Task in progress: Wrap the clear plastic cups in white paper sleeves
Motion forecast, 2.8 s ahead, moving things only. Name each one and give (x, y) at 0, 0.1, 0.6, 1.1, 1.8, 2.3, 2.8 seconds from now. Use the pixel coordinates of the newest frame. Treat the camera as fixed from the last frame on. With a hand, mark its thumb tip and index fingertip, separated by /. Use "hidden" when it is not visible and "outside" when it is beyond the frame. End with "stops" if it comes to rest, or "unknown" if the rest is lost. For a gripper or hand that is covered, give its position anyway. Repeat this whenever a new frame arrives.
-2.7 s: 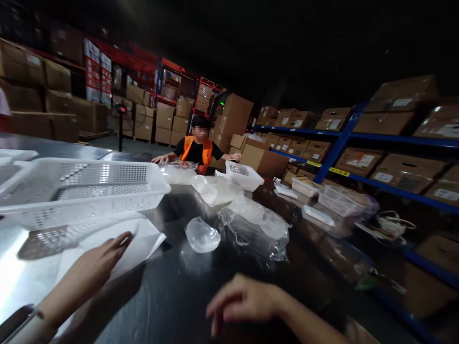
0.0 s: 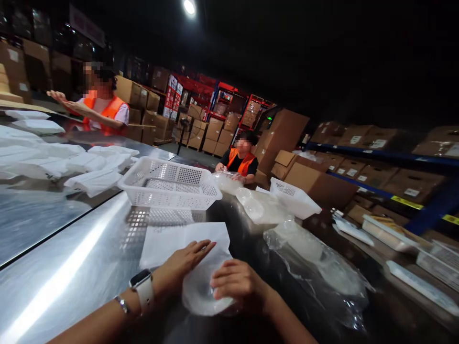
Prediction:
clear plastic cup: (206, 290) (199, 304) (213, 269) (209, 273) (215, 275) hidden hidden
white paper sleeve: hidden (213, 249) (201, 237) (197, 237) (200, 242) (216, 233) (215, 247)
right hand: (223, 308)/(213, 303) (221, 316)/(211, 313) (219, 280)/(215, 275) (208, 303)/(204, 279) (222, 284)/(220, 274) (223, 267)/(219, 263) (223, 270)/(217, 270)

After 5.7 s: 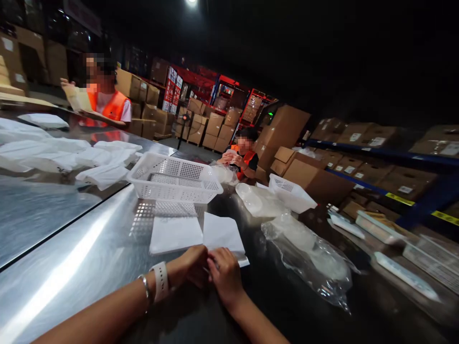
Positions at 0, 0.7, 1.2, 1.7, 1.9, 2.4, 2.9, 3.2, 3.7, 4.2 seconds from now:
white paper sleeve: (224, 238) (225, 240) (230, 255) (229, 258) (229, 258) (226, 265) (227, 269) (231, 264) (237, 247) (227, 254)
left hand: (217, 256)/(212, 269) (216, 250)/(216, 267) (221, 256)/(222, 285) (198, 245)/(221, 241) (205, 258)/(229, 260) (209, 248)/(223, 251) (207, 266)/(227, 264) (209, 266)/(224, 262) (221, 245)/(217, 260) (217, 242)/(210, 258)

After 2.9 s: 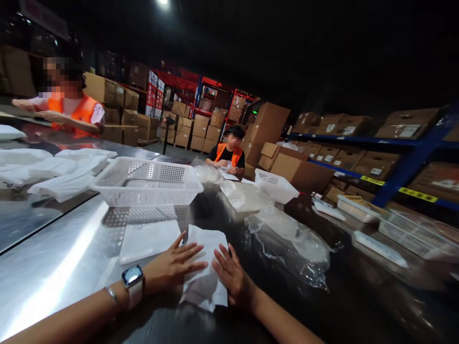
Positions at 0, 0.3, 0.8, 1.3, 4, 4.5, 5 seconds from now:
white paper sleeve: (206, 267) (206, 261) (209, 242) (203, 251) (104, 164) hidden hidden
left hand: (186, 267)/(206, 262) (183, 266)/(199, 260) (190, 242)/(189, 259) (190, 240)/(185, 258) (117, 181)/(131, 176) (155, 238)/(156, 248) (168, 261)/(182, 259)
right hand: (219, 282)/(211, 261) (232, 274)/(220, 252) (232, 244)/(221, 255) (226, 238)/(222, 253) unknown

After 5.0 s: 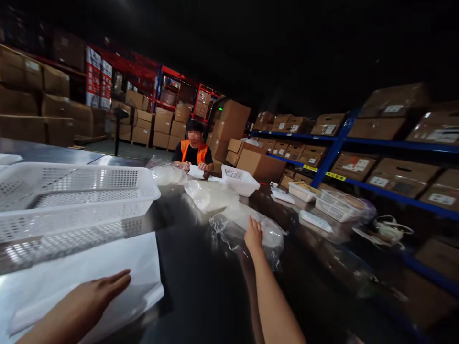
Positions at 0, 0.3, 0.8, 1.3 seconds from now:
clear plastic cup: hidden hidden (243, 239) (241, 249)
left hand: (111, 293)/(133, 284) (112, 293)/(133, 289) (103, 279)/(129, 270) (115, 280)/(137, 273)
right hand: (253, 230)/(249, 217) (248, 224)/(246, 218) (240, 244)/(242, 238) (242, 249)/(245, 261)

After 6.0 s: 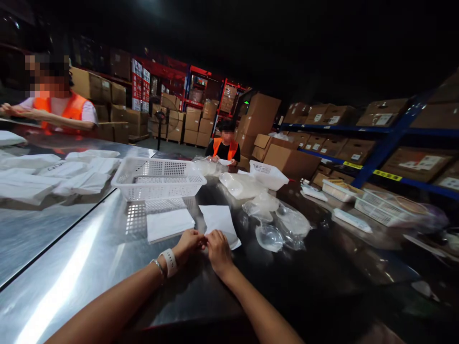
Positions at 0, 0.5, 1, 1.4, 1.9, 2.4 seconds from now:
white paper sleeve: (219, 226) (222, 234) (223, 236) stops
left hand: (207, 232)/(206, 238) (209, 249)/(204, 253) (195, 235)/(218, 224) (208, 241)/(223, 239) (214, 249)/(221, 242) unknown

